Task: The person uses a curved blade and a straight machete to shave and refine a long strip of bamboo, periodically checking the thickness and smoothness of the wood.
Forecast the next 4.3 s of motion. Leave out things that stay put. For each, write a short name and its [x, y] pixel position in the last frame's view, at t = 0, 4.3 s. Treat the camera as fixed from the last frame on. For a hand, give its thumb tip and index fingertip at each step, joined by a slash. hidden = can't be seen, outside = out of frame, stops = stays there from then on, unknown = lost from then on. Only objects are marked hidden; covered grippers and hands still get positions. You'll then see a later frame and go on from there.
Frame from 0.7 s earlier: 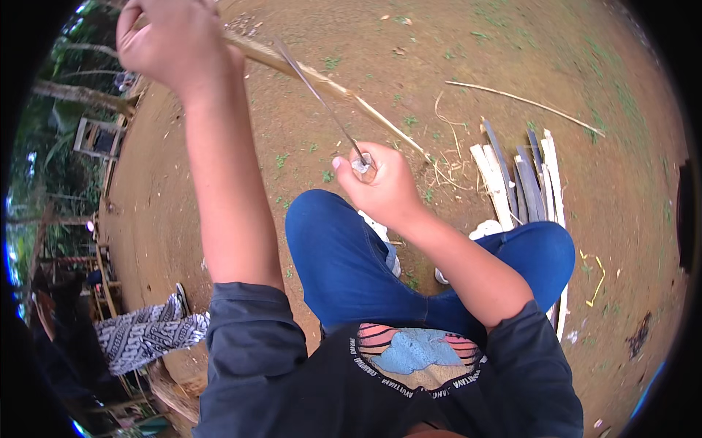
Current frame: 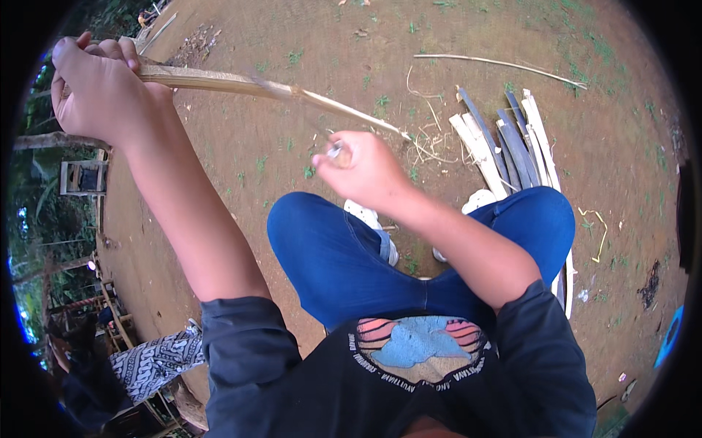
curved sickle with wooden handle: [327, 138] [417, 159]
right hand: [319, 162]/[338, 168] [404, 169]/[409, 171]

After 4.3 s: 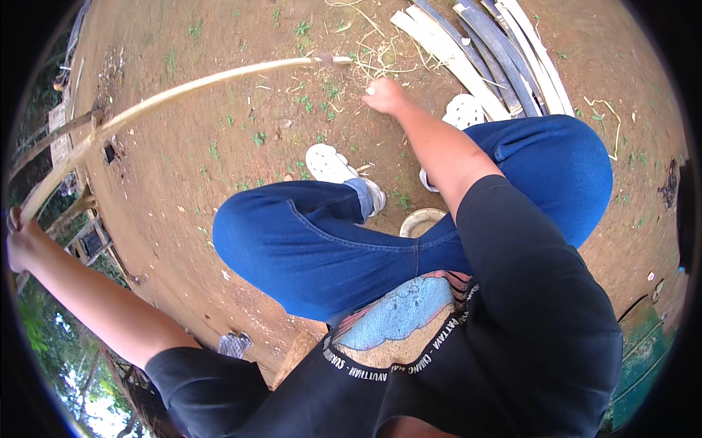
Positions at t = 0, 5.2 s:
right hand: [352, 100]/[359, 100] [368, 104]/[376, 106]

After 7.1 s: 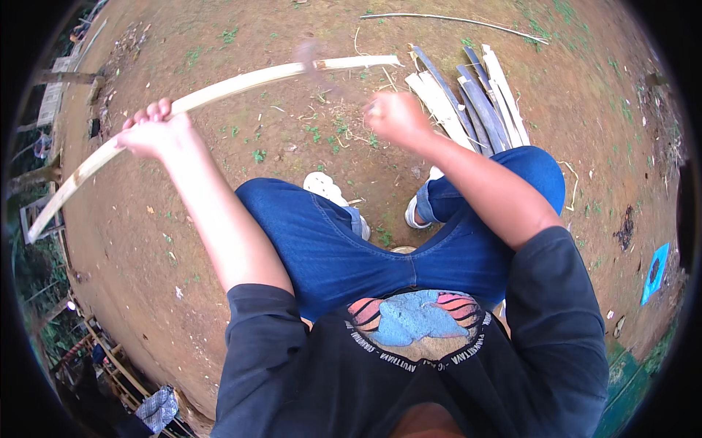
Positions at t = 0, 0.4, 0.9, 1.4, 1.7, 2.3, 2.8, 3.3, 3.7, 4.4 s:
long bamboo strip, dark on one side: [189, 102] [187, 102] [185, 100] [171, 119] [165, 121] [177, 115] [170, 115] [164, 115] [157, 121] [153, 133]
curved sickle with wooden handle: [362, 104] [330, 105] [370, 87] [412, 75] [402, 64] [331, 139] [324, 125] [324, 123] [333, 121] [409, 51]
left hand: [114, 150]/[129, 128] [109, 163]/[125, 139] [103, 171]/[116, 145] [96, 186]/[105, 162] [105, 191]/[109, 154] [74, 178]/[112, 129] [56, 214]/[89, 167] [46, 218]/[77, 176] [39, 234]/[69, 192] [52, 221]/[84, 169]
right hand: [366, 116]/[376, 115] [345, 116]/[352, 111] [371, 100]/[380, 99] [409, 90]/[415, 89] [394, 75]/[400, 74] [333, 155]/[343, 153] [333, 139]/[343, 135] [343, 138]/[349, 134] [356, 129]/[363, 127] [386, 72]/[396, 71]

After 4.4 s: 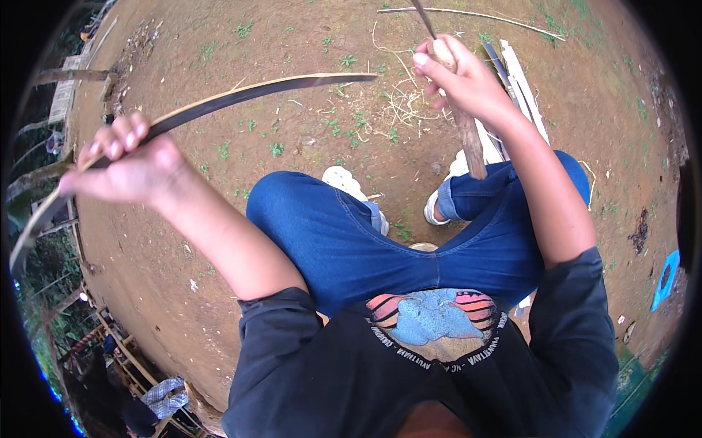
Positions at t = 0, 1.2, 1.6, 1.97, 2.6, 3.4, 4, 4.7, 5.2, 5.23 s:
long bamboo strip, dark on one side: [171, 119] [212, 91] [204, 91] [202, 94] [205, 83] [187, 114] [124, 125] [249, 32] [302, 60] [304, 62]
curved sickle with wooden handle: [437, 44] [383, 109] [338, 128] [351, 127] [329, 120] [392, 108] [382, 105] [423, 40] [372, 56] [373, 57]
left hand: [62, 208]/[97, 155] [118, 110]/[157, 92] [123, 110]/[159, 91] [123, 112]/[157, 96] [121, 110]/[158, 92] [89, 161]/[114, 138] [52, 229]/[65, 199] [276, 23]/[288, 36] [355, 78]/[346, 64] [357, 84]/[340, 58]
right hand: [414, 64]/[423, 64] [378, 147]/[385, 147] [352, 156]/[356, 150] [366, 151]/[363, 145] [353, 150]/[355, 143] [400, 141]/[404, 136] [392, 128]/[400, 126] [403, 65]/[413, 75] [362, 98]/[360, 86] [361, 100]/[360, 88]

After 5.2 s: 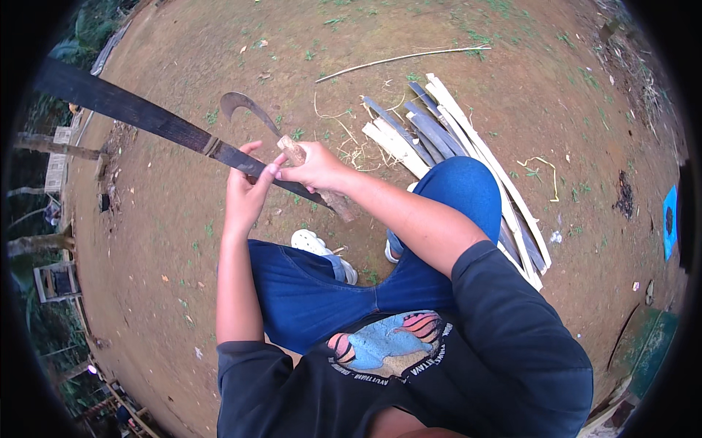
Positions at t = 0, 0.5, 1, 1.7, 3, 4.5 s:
long bamboo strip, dark on one side: [233, 157] [177, 190] [180, 158] [177, 188] [171, 162] [164, 203]
curved sickle with wooden handle: [282, 139] [269, 162] [286, 155] [153, 272] [265, 174] [300, 161]
left hand: [269, 165]/[257, 147] [35, 179]/[50, 145] [48, 153]/[62, 123] [50, 214]/[57, 198] [45, 161]/[58, 154] [43, 239]/[57, 209]
right hand: [279, 175]/[280, 165] [269, 194]/[275, 192] [283, 187]/[293, 175] [217, 301]/[204, 218] [259, 194]/[271, 190] [289, 174]/[299, 173]

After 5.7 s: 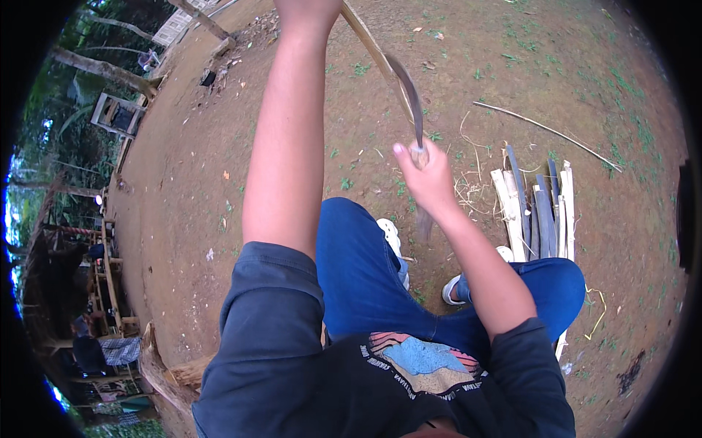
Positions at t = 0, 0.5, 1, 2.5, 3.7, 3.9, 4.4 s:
long bamboo strip, dark on one side: [388, 72] [386, 83] [373, 85] [388, 101] [404, 105] [398, 103] [413, 110]
curved sickle with wooden handle: [419, 145] [419, 151] [439, 171] [382, 159] [378, 161] [402, 155] [386, 155]
left hand: outside outside outside [216, 41]/[219, 29] [233, 31]/[267, 27] [220, 38]/[247, 33] [191, 68]/[263, 44]
right hand: [401, 155]/[413, 166] [397, 156]/[410, 166] [431, 171]/[433, 182] [384, 166]/[388, 171] [376, 168]/[385, 177] [396, 167]/[404, 176] [383, 168]/[392, 176]

